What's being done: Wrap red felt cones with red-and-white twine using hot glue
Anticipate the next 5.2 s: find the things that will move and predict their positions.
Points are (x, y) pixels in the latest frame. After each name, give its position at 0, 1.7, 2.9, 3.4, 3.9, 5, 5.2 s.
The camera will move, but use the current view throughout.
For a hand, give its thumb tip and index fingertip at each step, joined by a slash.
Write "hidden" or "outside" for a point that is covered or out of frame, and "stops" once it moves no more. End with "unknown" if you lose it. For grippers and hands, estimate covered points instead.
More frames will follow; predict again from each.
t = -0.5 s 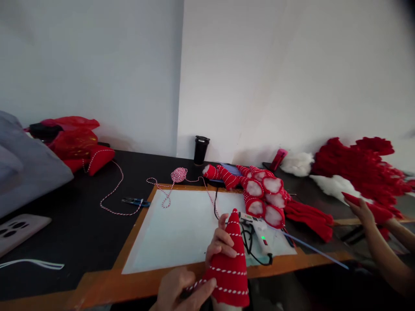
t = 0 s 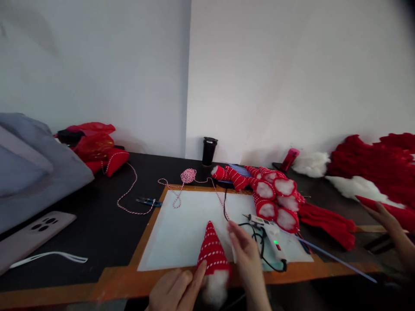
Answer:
white hot glue gun: (272, 237) hidden hidden (258, 282) hidden (254, 265) (253, 263)
left hand: (196, 275)/(204, 264) (202, 280)/(215, 273) (199, 281)/(210, 275) stops

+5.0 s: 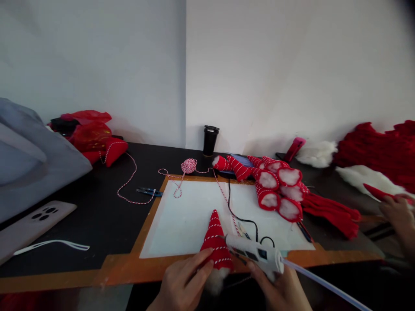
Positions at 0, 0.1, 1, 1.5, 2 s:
white hot glue gun: (256, 255) (254, 252) (248, 239) (242, 231) (242, 228)
right hand: (248, 263)/(243, 249) (247, 262)/(242, 250) (242, 245)/(239, 248) (237, 236)/(235, 235) (235, 233)/(235, 232)

